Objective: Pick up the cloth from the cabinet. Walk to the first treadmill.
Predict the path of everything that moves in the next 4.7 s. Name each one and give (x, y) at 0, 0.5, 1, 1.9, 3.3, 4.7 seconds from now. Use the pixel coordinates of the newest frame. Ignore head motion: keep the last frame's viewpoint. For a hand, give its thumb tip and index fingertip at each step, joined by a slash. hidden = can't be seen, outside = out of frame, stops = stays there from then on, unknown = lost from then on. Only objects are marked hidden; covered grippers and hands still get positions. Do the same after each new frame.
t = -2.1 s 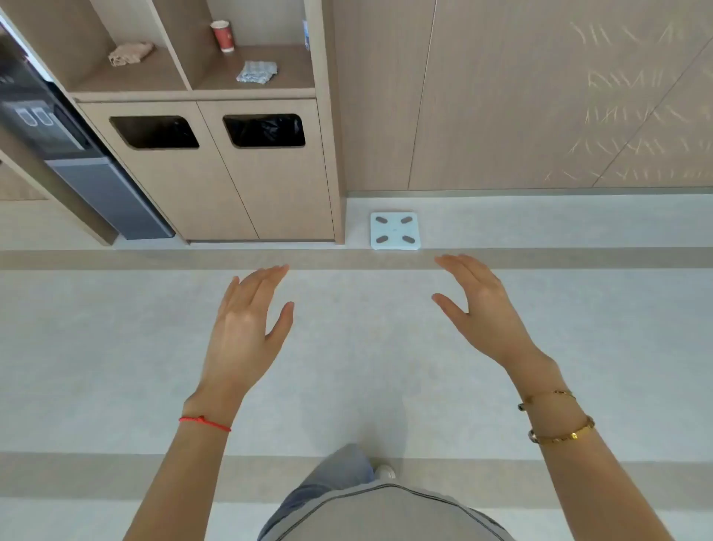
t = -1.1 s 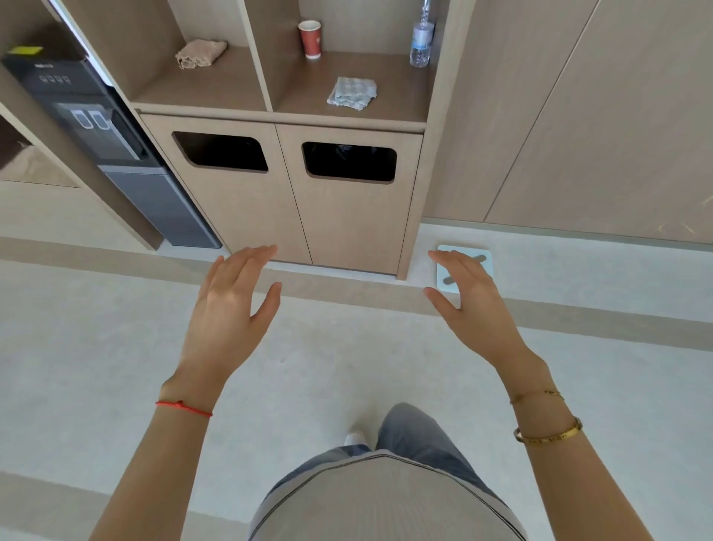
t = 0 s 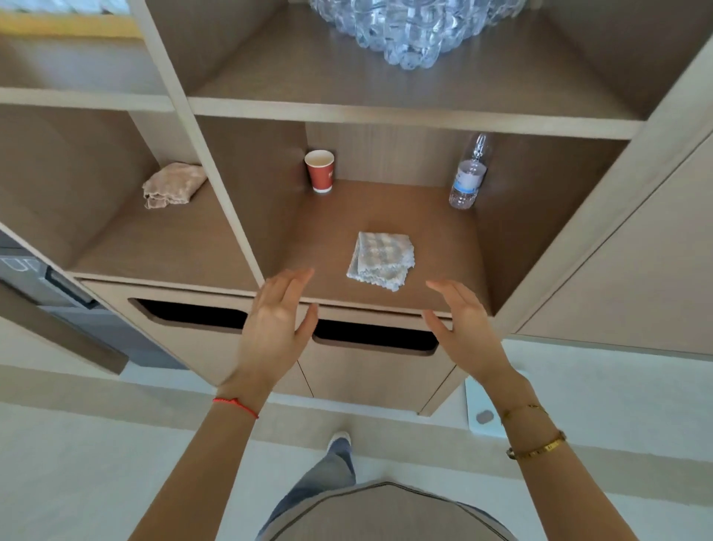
grey and white checked cloth: (381, 260) (381, 260) (377, 258) (421, 329) hidden hidden
left hand: (309, 305)/(306, 273) (329, 267)/(329, 246) (328, 278)/(327, 260) (340, 311)/(350, 297) unknown
right hand: (427, 312)/(428, 284) (395, 252)/(417, 237) (386, 259)/(399, 250) (427, 326)/(436, 321) unknown

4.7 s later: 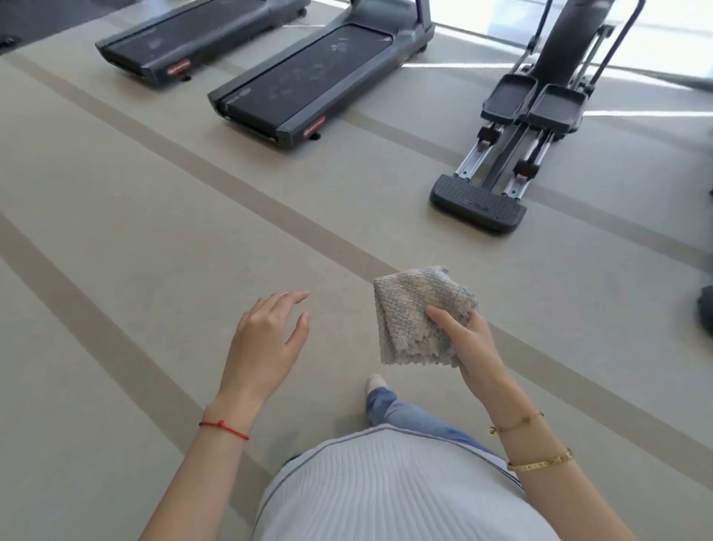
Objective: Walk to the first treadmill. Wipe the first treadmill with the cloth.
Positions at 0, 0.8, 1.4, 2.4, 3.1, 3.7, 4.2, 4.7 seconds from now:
grey and white checked cloth: (422, 317) (365, 85) (354, 34) outside outside (273, 53) (276, 89) (270, 85)
left hand: (300, 317)/(303, 298) (294, 81)/(295, 74) (297, 26)/(298, 21) outside outside (258, 64)/(253, 62) (263, 104)/(257, 102) (263, 103)/(257, 102)
right hand: (426, 308)/(429, 300) (365, 79)/(368, 78) (354, 26)/(357, 32) outside outside (272, 50)/(272, 50) (277, 85)/(276, 79) (269, 88)/(263, 85)

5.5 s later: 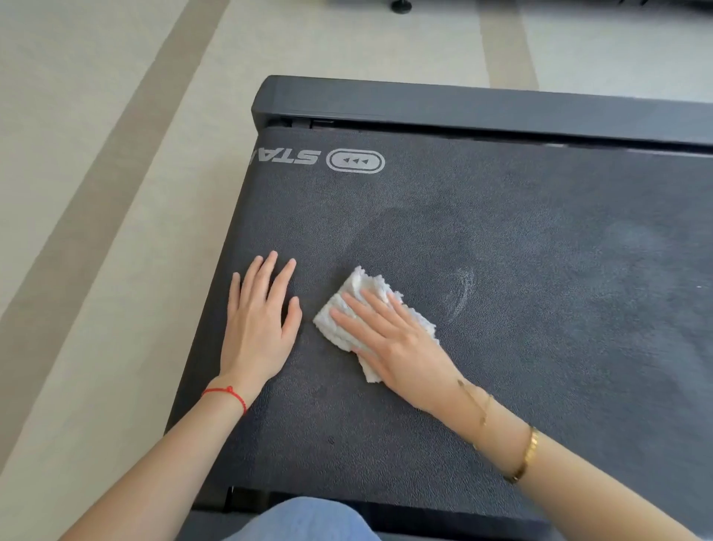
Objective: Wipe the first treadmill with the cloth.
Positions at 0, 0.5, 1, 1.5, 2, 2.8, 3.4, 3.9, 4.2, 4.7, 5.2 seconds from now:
grey and white checked cloth: (370, 321) (342, 260) (300, 212) (290, 189) (350, 228) (354, 339) (383, 320) (422, 318) (434, 280) (408, 185) (427, 153)
left hand: (291, 298)/(288, 263) (288, 294)/(283, 263) (283, 289)/(269, 250) (282, 289)/(268, 252) (282, 289)/(268, 253) (281, 289)/(268, 254) (282, 289)/(268, 251) (309, 282)/(315, 250) (335, 264)/(335, 231) (337, 261)/(335, 228) (337, 258)/(335, 226)
right hand: (363, 339)/(344, 306) (335, 279)/(314, 250) (298, 230)/(273, 212) (285, 207)/(263, 187) (349, 243)/(323, 217) (358, 359)/(326, 329) (380, 337)/(361, 302) (415, 331)/(401, 291) (426, 299)/(406, 258) (399, 199)/(382, 170) (410, 159)/(406, 134)

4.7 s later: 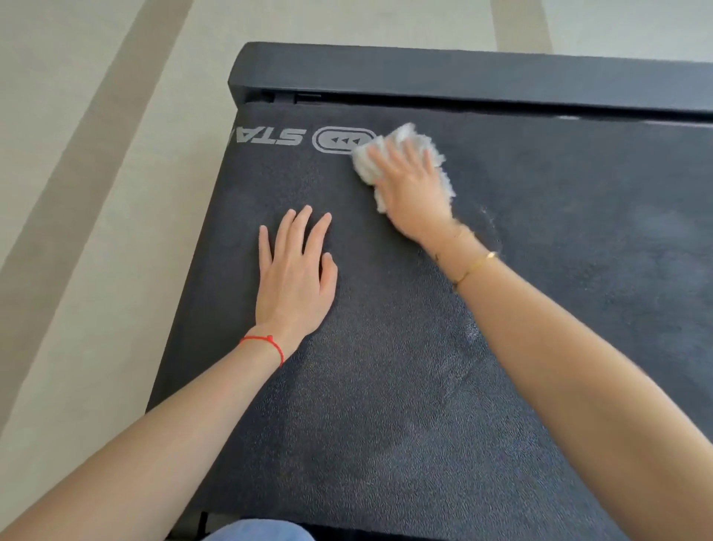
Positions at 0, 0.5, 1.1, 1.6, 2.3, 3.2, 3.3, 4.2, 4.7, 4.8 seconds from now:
grey and white checked cloth: (403, 166) (426, 128) (335, 175) (297, 139) (298, 145) (255, 437) (298, 368) (448, 412) (508, 247) (470, 271)
left hand: (323, 254)/(321, 217) (323, 251)/(322, 215) (248, 287)/(237, 250) (229, 304)/(215, 269) (226, 303)/(214, 268) (208, 337)/(213, 300) (216, 347)/(217, 307) (371, 313)/(366, 267) (384, 288)/(376, 245) (384, 289)/(378, 244)
right hand: (394, 182)/(374, 149) (407, 135)/(402, 106) (322, 186)/(300, 161) (283, 154)/(272, 121) (289, 158)/(268, 128) (259, 466)/(217, 438) (296, 385)/(269, 344) (438, 433)/(408, 386) (486, 259)/(478, 212) (452, 289)/(437, 248)

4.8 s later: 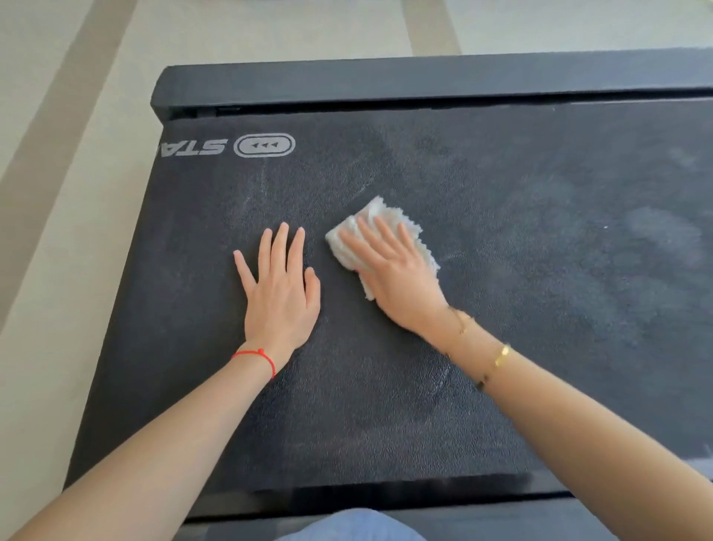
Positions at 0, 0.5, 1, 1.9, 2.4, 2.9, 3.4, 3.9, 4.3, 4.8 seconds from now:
grey and white checked cloth: (382, 245) (355, 165) (361, 136) (382, 238) (401, 308) (370, 385) (454, 391) (524, 224) (499, 188) (468, 171)
left hand: (306, 270)/(297, 231) (309, 267)/(297, 230) (308, 265)/(297, 228) (306, 266)/(295, 231) (305, 268)/(294, 232) (304, 268)/(294, 232) (317, 276)/(311, 240) (410, 247)/(401, 210) (408, 240)/(394, 206) (407, 240)/(393, 205)
right hand: (369, 263)/(350, 228) (347, 178)/(326, 148) (352, 151)/(336, 127) (381, 258)/(359, 230) (405, 328)/(379, 291) (380, 412)/(348, 370) (448, 416)/(424, 372) (509, 235)/(503, 202) (502, 198)/(483, 174) (462, 183)/(448, 157)

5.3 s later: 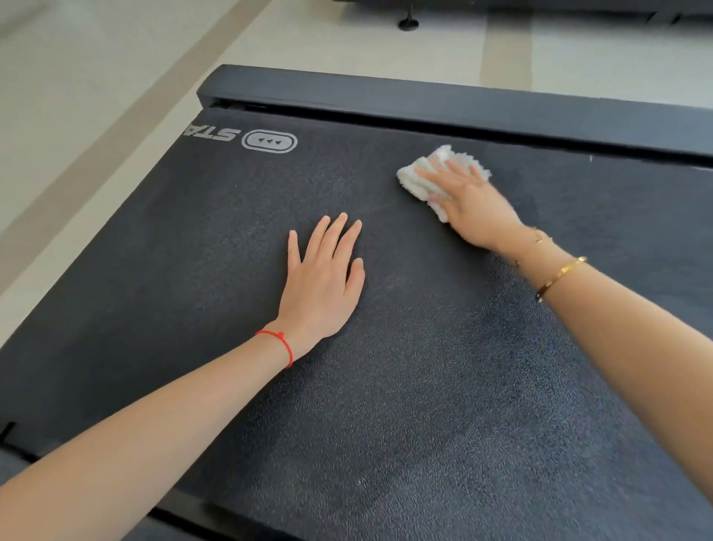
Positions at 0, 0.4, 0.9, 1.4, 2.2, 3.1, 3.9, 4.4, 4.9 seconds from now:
grey and white checked cloth: (443, 180) (455, 271) (427, 376) (467, 357) (495, 414) (624, 220) (495, 162) (572, 259) (581, 353)
left hand: (354, 258)/(353, 219) (356, 256)/(353, 220) (353, 263)/(352, 227) (354, 265)/(352, 229) (416, 284)/(419, 242) (459, 268)/(454, 229) (458, 266)/(453, 226) (456, 266)/(453, 227) (460, 270)/(457, 234)
right hand: (443, 191)/(430, 164) (442, 288)/(425, 252) (428, 404)/(394, 356) (456, 372)/(445, 327) (477, 433)/(462, 377) (605, 227)/(606, 195) (491, 175)/(479, 147) (563, 274)/(546, 239) (565, 372)/(549, 323)

